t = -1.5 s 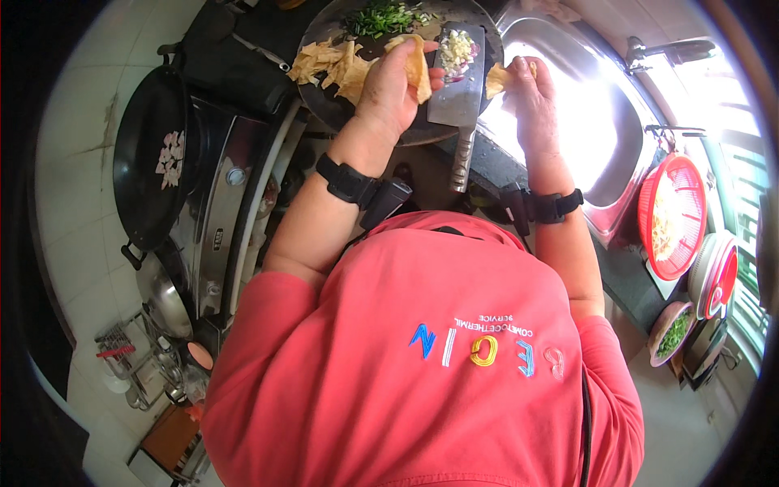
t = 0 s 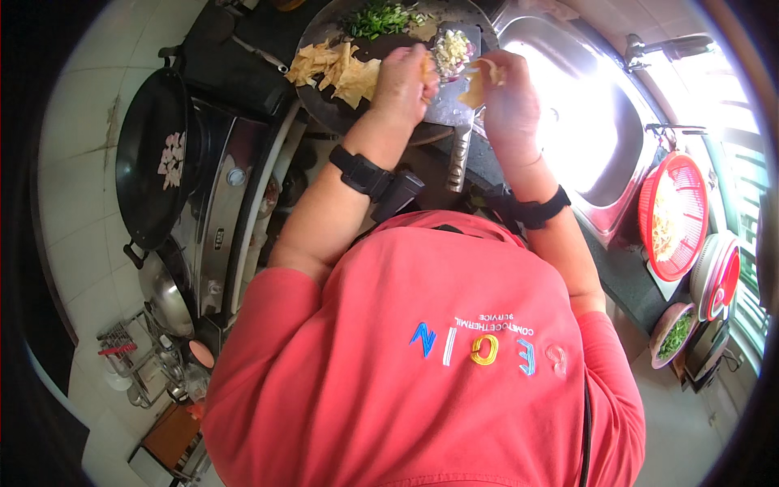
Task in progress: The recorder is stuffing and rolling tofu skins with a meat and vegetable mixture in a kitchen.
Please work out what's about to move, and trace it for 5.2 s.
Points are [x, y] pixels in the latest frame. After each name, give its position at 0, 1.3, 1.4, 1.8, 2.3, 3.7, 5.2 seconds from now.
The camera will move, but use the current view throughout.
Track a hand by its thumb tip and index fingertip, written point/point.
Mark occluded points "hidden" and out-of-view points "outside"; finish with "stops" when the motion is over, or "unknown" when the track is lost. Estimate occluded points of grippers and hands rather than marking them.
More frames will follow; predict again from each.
yellow tofu skin sheet: [480, 82] [463, 82] [460, 82] [455, 85] [475, 89] [409, 79] [391, 80]
torn yellow tofu skin piece: hidden hidden hidden hidden [416, 70] [310, 55] hidden
left hand: [424, 42]/[429, 54] [450, 58]/[457, 60] [454, 58]/[458, 60] [450, 57]/[455, 64] [410, 40]/[428, 40] [327, 49]/[337, 56] [331, 78]/[327, 69]
right hand: [486, 69]/[488, 57] [497, 56]/[478, 63] [485, 54]/[472, 65] [469, 66]/[472, 62] [467, 60]/[470, 64] [399, 57]/[410, 51] [421, 93]/[409, 78]

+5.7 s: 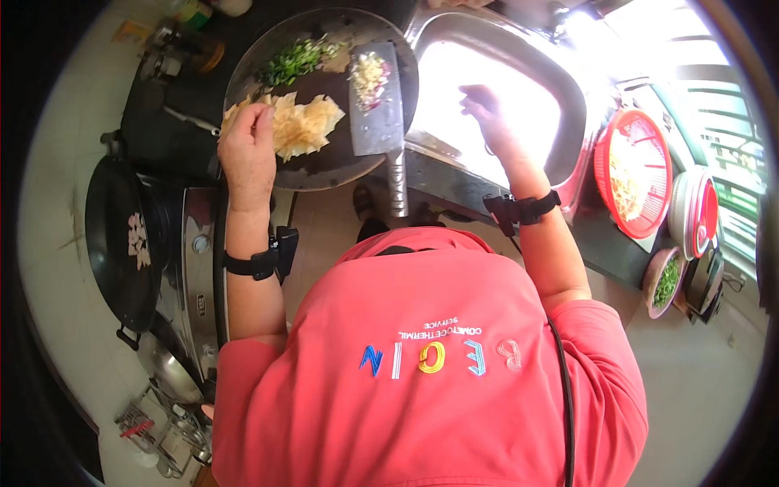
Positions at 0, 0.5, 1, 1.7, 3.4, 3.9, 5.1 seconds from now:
clear plastic bag: [223, 444] [223, 444] [223, 444] [223, 444] [219, 434] [290, 423] [446, 234]
left hand: [270, 110]/[268, 110] [318, 123]/[317, 107] [266, 307]/[256, 305] [269, 415]/[270, 411] [225, 438]/[217, 434] [280, 406]/[291, 411] [347, 276]/[350, 265]
right hand: [466, 102]/[460, 90] [537, 101]/[491, 90] [536, 99]/[494, 81] [300, 303]/[277, 286] [237, 436]/[235, 428] [288, 436]/[292, 437] [457, 238]/[462, 232]

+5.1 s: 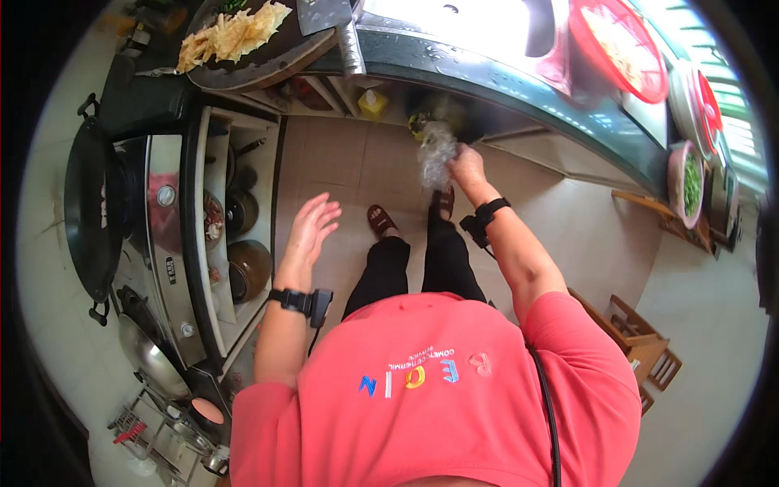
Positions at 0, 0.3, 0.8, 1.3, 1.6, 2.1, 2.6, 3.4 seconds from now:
clear plastic bag: [437, 155] [425, 125] [434, 123] [443, 122] [443, 122] [443, 122] hidden hidden
left hand: [323, 203]/[328, 194] [314, 264]/[314, 261] [329, 267]/[326, 263] [330, 258]/[327, 254] [321, 257]/[317, 249] [299, 175]/[301, 163] outside outside
right hand: [451, 158]/[456, 152] [432, 122]/[441, 120] [447, 134]/[450, 128] unknown

